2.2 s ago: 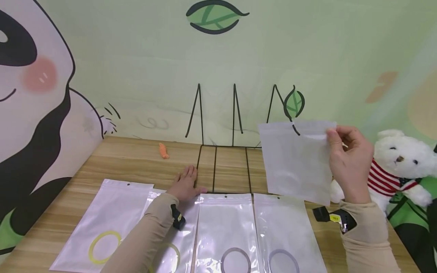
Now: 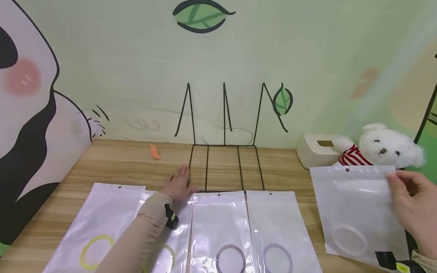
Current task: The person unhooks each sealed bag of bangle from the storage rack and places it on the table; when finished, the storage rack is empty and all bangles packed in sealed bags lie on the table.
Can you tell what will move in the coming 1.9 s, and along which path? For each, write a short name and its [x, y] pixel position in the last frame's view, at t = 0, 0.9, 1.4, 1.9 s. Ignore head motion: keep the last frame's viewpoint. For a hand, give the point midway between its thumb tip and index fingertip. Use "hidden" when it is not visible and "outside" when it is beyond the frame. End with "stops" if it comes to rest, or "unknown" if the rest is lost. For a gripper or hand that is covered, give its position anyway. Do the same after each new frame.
sealed bag with white bangle: [359, 216] [344, 229] [340, 234] [339, 236]
right hand: [378, 171] [349, 186] [346, 190] [343, 201]

